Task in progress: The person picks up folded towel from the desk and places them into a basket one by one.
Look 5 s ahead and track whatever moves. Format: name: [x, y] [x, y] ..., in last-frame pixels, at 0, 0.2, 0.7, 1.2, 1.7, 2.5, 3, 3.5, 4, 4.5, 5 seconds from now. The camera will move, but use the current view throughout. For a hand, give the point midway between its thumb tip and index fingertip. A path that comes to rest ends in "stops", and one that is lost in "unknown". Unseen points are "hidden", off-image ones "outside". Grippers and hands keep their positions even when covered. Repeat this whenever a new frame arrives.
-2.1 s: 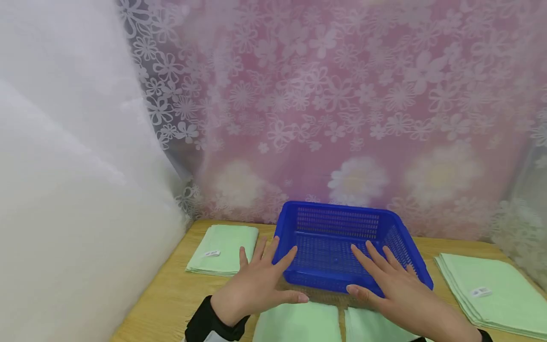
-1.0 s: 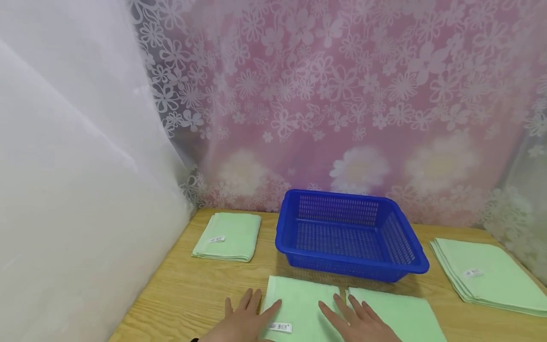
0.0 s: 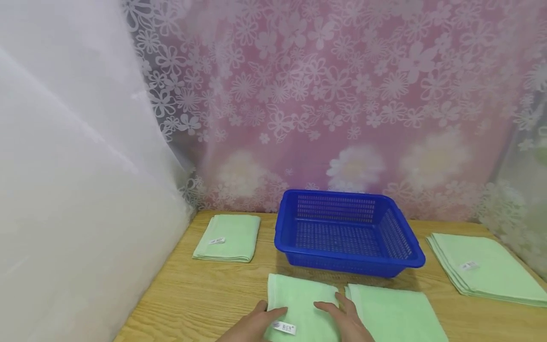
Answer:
folded light green towel: [303, 311] [302, 312] [296, 304] [306, 286] [341, 229] [343, 214] [338, 227] stops
left hand: [290, 328] [290, 330] [281, 314] [289, 285] [322, 229] [326, 215] [320, 231] [321, 234] [328, 243] stops
right hand: [316, 315] [322, 328] [320, 309] [334, 279] [367, 226] [363, 212] [357, 228] [357, 236] [353, 244] stops

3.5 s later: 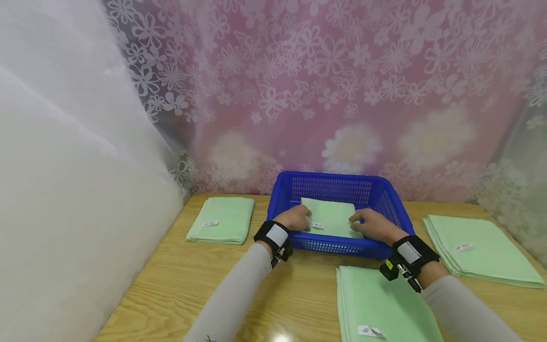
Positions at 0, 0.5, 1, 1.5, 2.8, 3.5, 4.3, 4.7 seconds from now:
left hand: [314, 221] [321, 231] [320, 234] [317, 232] [315, 185] [318, 210] [340, 282] [355, 301]
right hand: [352, 224] [347, 232] [346, 233] [345, 231] [351, 189] [400, 207] [425, 274] [415, 294]

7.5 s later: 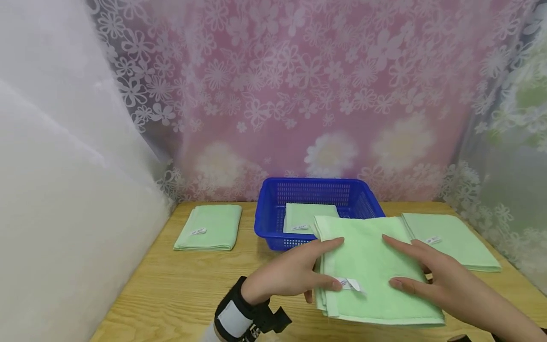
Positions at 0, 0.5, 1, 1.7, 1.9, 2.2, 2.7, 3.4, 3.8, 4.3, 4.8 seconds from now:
folded light green towel: [373, 269] [333, 224] [325, 193] [318, 186] [317, 192] [315, 200] stops
left hand: [347, 262] [313, 218] [304, 193] [301, 192] [300, 201] [298, 209] [293, 211] [293, 214] [308, 221] [308, 221] [309, 213]
right hand: [389, 257] [350, 215] [343, 190] [336, 191] [334, 196] [331, 204] [330, 209] [337, 213] [327, 218] [325, 220] [324, 215]

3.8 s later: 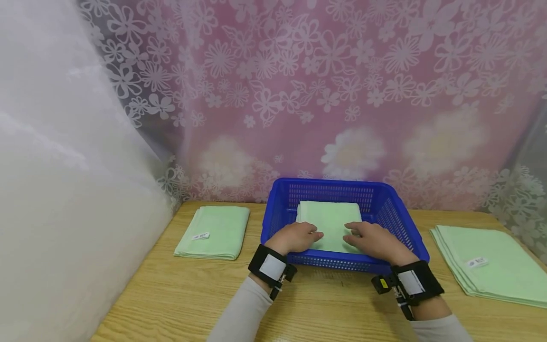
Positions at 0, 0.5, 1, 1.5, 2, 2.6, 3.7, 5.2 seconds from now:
left hand: [324, 234] [325, 233] [325, 225] [335, 215] [389, 220] [524, 258] [487, 294] unknown
right hand: [347, 232] [345, 234] [344, 228] [339, 221] [402, 209] [533, 223] [496, 261] unknown

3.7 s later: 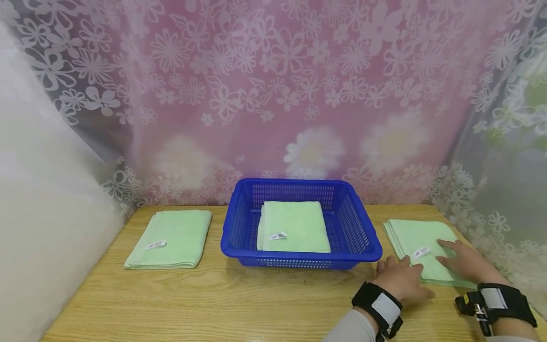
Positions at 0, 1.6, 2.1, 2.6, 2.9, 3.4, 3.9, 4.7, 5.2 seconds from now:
folded light green towel: [429, 251] hidden [306, 335] [297, 335] [297, 335] [299, 331] outside [306, 278] [303, 215]

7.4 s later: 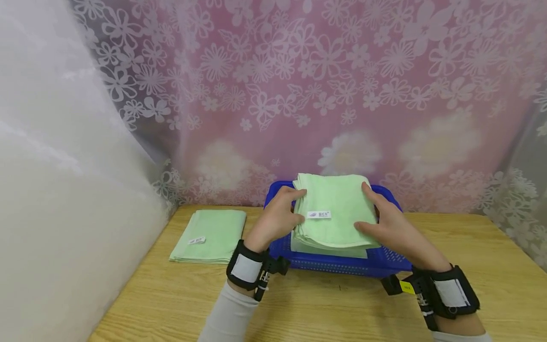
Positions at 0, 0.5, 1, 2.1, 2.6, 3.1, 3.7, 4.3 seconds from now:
folded light green towel: [336, 211] [333, 214] [331, 219] [326, 227] stops
left hand: [308, 203] [307, 207] [307, 214] [303, 225] [309, 223] [322, 232] [327, 239] [330, 233]
right hand: [361, 202] [362, 205] [357, 211] [354, 226] [354, 228] [345, 235] [344, 237] [342, 226]

